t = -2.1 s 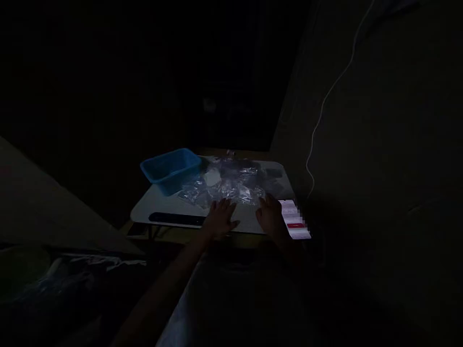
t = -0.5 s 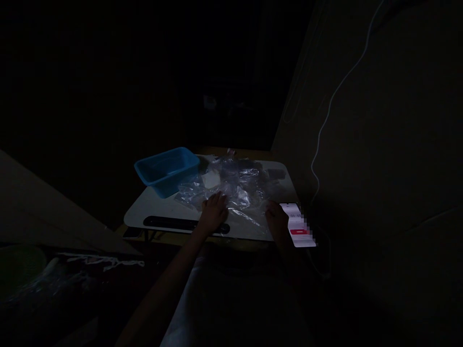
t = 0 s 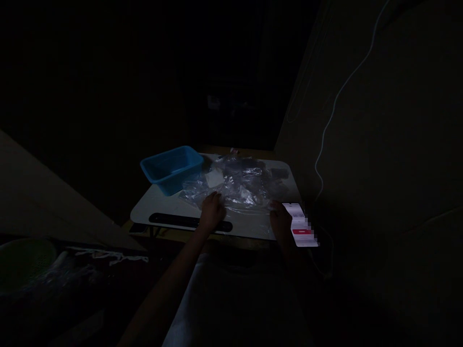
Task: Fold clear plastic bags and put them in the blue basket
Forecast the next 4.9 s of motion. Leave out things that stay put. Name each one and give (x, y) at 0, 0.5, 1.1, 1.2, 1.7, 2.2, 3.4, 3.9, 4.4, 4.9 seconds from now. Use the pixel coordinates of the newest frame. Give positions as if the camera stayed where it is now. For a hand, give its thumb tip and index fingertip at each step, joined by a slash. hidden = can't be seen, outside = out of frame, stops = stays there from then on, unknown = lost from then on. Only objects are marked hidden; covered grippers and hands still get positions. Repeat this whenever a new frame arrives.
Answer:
clear plastic bag: (246, 209) (245, 214) (244, 214) (244, 215) (244, 217) (242, 218) (247, 222) stops
left hand: (220, 206)/(221, 195) (221, 202)/(222, 203) (224, 203)/(223, 202) (224, 203)/(223, 202) (224, 204)/(224, 202) (226, 206)/(224, 200) (245, 229)/(249, 215) unknown
right hand: (275, 212)/(270, 203) (272, 210)/(267, 204) (272, 210)/(267, 203) (271, 211)/(265, 204) (266, 218)/(258, 202) (257, 224)/(245, 216) (266, 215)/(257, 211) (267, 222)/(259, 218) (271, 225)/(265, 226) (267, 225)/(259, 221)

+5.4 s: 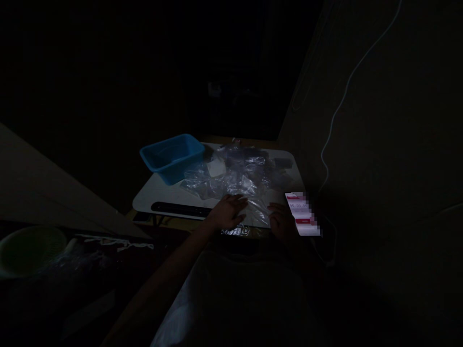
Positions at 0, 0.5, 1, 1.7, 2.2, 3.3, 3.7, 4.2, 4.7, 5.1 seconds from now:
left hand: (245, 217)/(250, 204) (244, 217)/(249, 204) (244, 217)/(248, 206) (234, 199)/(234, 188) (226, 195)/(230, 192) (229, 196)/(229, 194) (225, 190)/(228, 192) (226, 197)/(228, 188) (235, 201)/(235, 199) (234, 201)/(234, 191)
right hand: (273, 216)/(268, 221) (265, 207)/(256, 200) (260, 208)/(250, 203) (262, 207)/(253, 204) stops

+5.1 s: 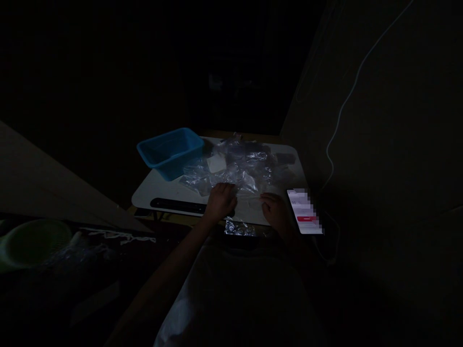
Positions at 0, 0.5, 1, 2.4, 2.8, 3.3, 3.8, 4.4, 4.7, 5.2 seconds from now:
clear plastic bag: (247, 209) (246, 211) (246, 213) (244, 211) (243, 210) (247, 209) (247, 200) (245, 196) stops
left hand: (234, 197)/(235, 187) (228, 192)/(228, 190) (232, 196)/(233, 194) (234, 198)/(236, 200) (226, 191)/(226, 196) (231, 196)/(231, 192) (238, 201)/(239, 199) stops
right hand: (265, 203)/(256, 200) (265, 203)/(257, 202) (265, 203)/(257, 202) (251, 213)/(242, 203) (251, 213)/(242, 203) (259, 210)/(252, 207) (260, 202)/(251, 199) (249, 199)/(239, 196) stops

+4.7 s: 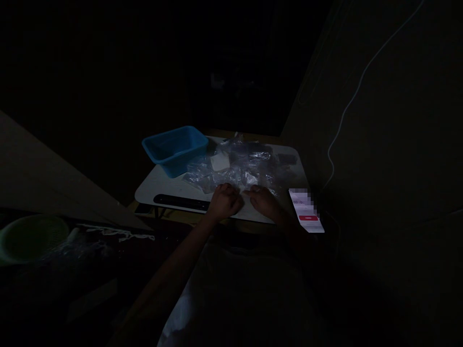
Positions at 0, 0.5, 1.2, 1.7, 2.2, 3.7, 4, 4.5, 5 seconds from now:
clear plastic bag: (247, 194) (247, 193) (247, 193) (247, 193) (247, 193) (250, 194) (257, 196) (259, 194) (258, 198)
left hand: (240, 201)/(238, 201) (241, 201)/(241, 200) (242, 201)/(241, 199) (242, 202)/(241, 197) (241, 201)/(240, 199) (244, 204)/(246, 198) (247, 205)/(250, 195) (247, 188)/(251, 179) (240, 221)/(254, 207)
right hand: (251, 198)/(242, 193) (252, 197)/(241, 192) (251, 196)/(241, 191) (251, 195)/(241, 190) (251, 196)/(241, 191) (264, 191)/(253, 190) (284, 201)/(275, 197) (280, 199)/(269, 193) (291, 231)/(277, 216)

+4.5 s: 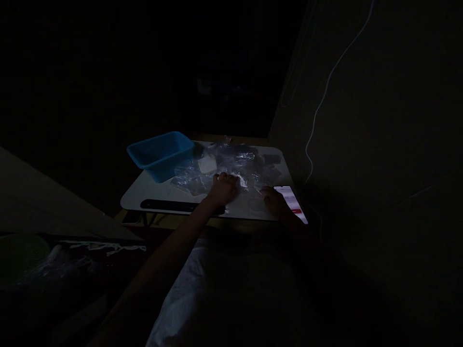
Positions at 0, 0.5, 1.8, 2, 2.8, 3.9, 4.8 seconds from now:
clear plastic bag: (247, 194) (246, 197) (249, 202) (251, 203) (249, 199) (251, 201) (253, 200)
left hand: (235, 188)/(238, 179) (230, 221)/(243, 206) (239, 213)/(240, 195) (238, 205)/(240, 200) (231, 191)/(231, 181) (242, 205)/(243, 193) (244, 206)/(244, 194)
right hand: (267, 197)/(257, 192) (279, 227)/(265, 213) (271, 214)/(261, 212) (270, 212)/(262, 210) (270, 202)/(268, 189) (267, 205)/(265, 206) (268, 211)/(266, 206)

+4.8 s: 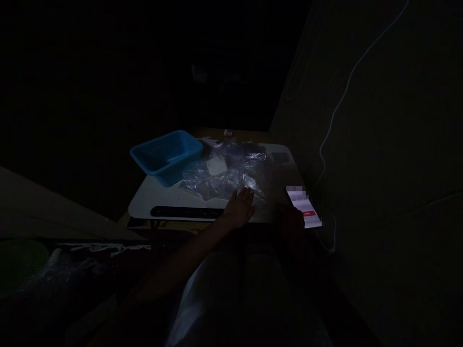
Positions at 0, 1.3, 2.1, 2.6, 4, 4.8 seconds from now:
left hand: (256, 207)/(254, 194) (252, 204)/(254, 193) (251, 208)/(252, 194) (252, 211)/(248, 193) (241, 177)/(243, 169) (248, 200)/(248, 191)
right hand: (280, 211)/(276, 206) (282, 204)/(280, 196) (279, 208)/(276, 195) (259, 209)/(263, 195) (259, 209)/(263, 193) (260, 204)/(261, 193)

